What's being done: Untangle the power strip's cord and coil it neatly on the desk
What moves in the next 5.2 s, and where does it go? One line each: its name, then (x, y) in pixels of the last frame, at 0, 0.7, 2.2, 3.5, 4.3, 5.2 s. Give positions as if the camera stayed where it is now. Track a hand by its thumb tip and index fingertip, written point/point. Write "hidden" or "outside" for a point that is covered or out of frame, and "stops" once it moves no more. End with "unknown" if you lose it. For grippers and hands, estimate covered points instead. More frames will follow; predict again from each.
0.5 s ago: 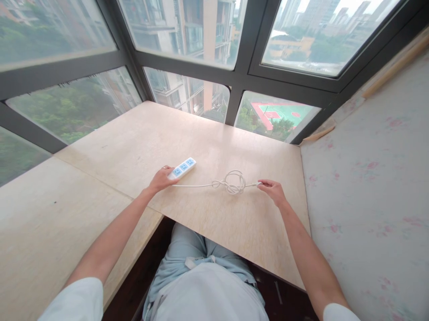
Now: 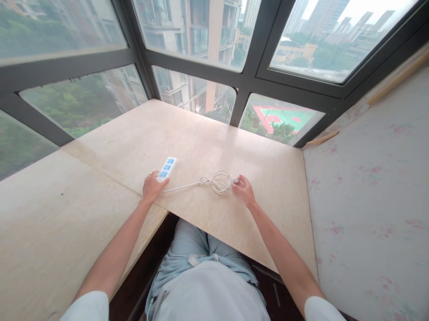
white power strip with blue sockets and cord: (167, 169) (150, 179) (145, 182) stops
left hand: (168, 178)/(159, 171) (159, 189)/(147, 184) (223, 207)/(227, 206) (221, 208)/(225, 208) (218, 195)/(220, 199) (217, 196)/(220, 196)
right hand: (233, 184)/(239, 173) (190, 186)/(189, 167) (291, 235)/(288, 229) (278, 220)/(274, 217) (221, 218)/(216, 213) (193, 239)/(188, 237)

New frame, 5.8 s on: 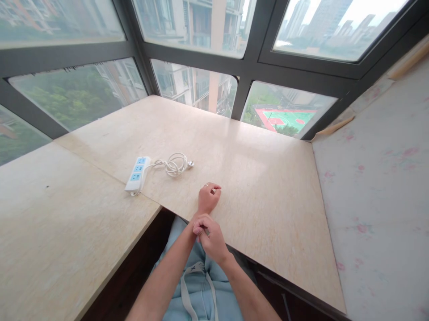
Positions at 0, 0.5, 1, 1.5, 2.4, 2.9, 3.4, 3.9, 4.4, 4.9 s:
white power strip with blue sockets and cord: (137, 174) (137, 174) (137, 174) (137, 174) (143, 174) (179, 180) (206, 185) (178, 181) (155, 173) (153, 172)
left hand: (217, 190)/(221, 190) (216, 193)/(221, 191) (214, 198)/(220, 196) (163, 180)/(168, 177) (147, 172)/(136, 173) (184, 178)/(173, 175) (213, 187)/(202, 176) (185, 182)/(173, 174) (165, 164)/(156, 162) (197, 182)/(197, 167)
right hand: (195, 227)/(194, 233) (223, 205)/(223, 210) (227, 203)/(225, 207) (225, 207)/(225, 207) (228, 204)/(226, 206) (228, 203)/(226, 206) (240, 196)/(239, 197) (244, 195)/(243, 195) (242, 195)/(242, 195) (240, 195)/(239, 195)

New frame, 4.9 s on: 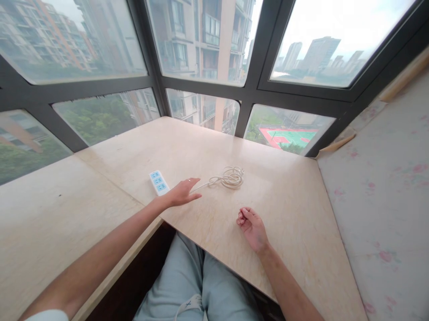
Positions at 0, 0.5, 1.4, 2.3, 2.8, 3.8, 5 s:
white power strip with blue sockets and cord: (160, 184) (163, 184) (169, 185) (168, 186) (165, 185) (168, 183) (169, 185)
left hand: (201, 195)/(201, 180) (232, 185)/(233, 169) (234, 202)/(230, 190) (232, 208)/(229, 193) (236, 213)/(237, 204) (238, 213)/(239, 211) (240, 214)/(241, 208)
right hand: (244, 210)/(243, 211) (243, 209)/(241, 212) (260, 203)/(261, 196) (256, 209)/(259, 197) (260, 205)/(263, 200) (248, 226)/(250, 221) (261, 209)/(259, 207)

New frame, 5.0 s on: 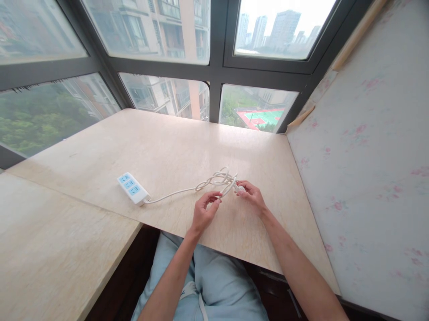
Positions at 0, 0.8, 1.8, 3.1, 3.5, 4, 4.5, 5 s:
white power strip with blue sockets and cord: (133, 188) (139, 188) (140, 189) (140, 187) (142, 187) (144, 186) (145, 186) (143, 189)
left hand: (219, 200)/(220, 194) (220, 185)/(222, 180) (227, 181)/(227, 172) (221, 180)/(222, 181) (224, 183)/(224, 185) (223, 182)/(223, 184) (228, 186)/(228, 182) (230, 192)/(234, 182)
right hand: (239, 191)/(237, 189) (250, 183)/(245, 191) (248, 184)/(245, 174) (246, 188)/(247, 179) (248, 189)/(247, 186) (244, 192)/(245, 181) (242, 191)/(243, 182) (240, 190)/(242, 181)

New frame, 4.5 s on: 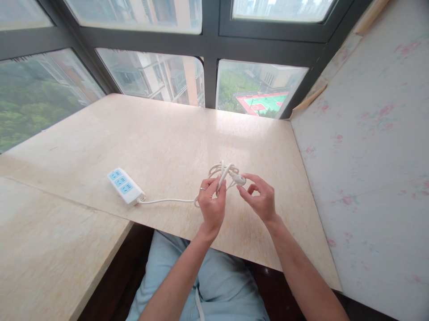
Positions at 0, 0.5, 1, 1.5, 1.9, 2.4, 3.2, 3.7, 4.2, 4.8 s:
white power strip with blue sockets and cord: (125, 185) (124, 188) (124, 189) (123, 190) (123, 191) (123, 190) (124, 191) (126, 191) (131, 193) (130, 193)
left hand: (223, 182)/(225, 177) (226, 188)/(231, 177) (223, 187)/(226, 177) (219, 191)/(219, 181) (208, 183)/(208, 182) (209, 182)/(208, 183) (214, 189)/(216, 190) (215, 193)/(217, 191) (195, 189)/(194, 189) (175, 183)/(173, 183)
right hand: (240, 186)/(241, 177) (237, 185)/(241, 175) (237, 186)/(233, 180) (238, 182)/(233, 175) (237, 185)/(237, 176) (236, 186)/(236, 178) (235, 185)/(241, 187) (235, 181)/(238, 188) (241, 178)/(243, 185) (243, 177)/(245, 183)

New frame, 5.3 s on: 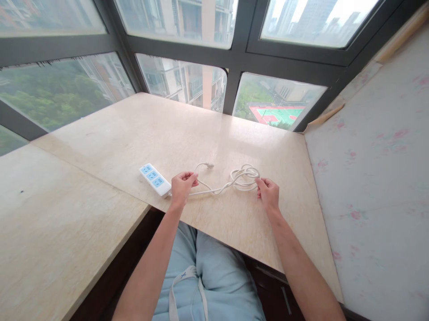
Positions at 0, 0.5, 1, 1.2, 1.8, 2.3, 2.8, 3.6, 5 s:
left hand: (199, 173)/(195, 175) (204, 181)/(202, 179) (199, 191)/(201, 192) (200, 189)/(202, 189) (200, 185)/(202, 184) (200, 185)/(203, 184) (200, 193)/(202, 192) (196, 192)/(200, 189) (193, 181)/(193, 181)
right hand: (256, 178)/(257, 184) (256, 178)/(258, 184) (248, 188)/(246, 184) (218, 198)/(215, 191) (214, 188)/(213, 187) (245, 181)/(242, 178) (232, 151)/(232, 156) (204, 173)/(208, 176) (251, 199)/(240, 199)

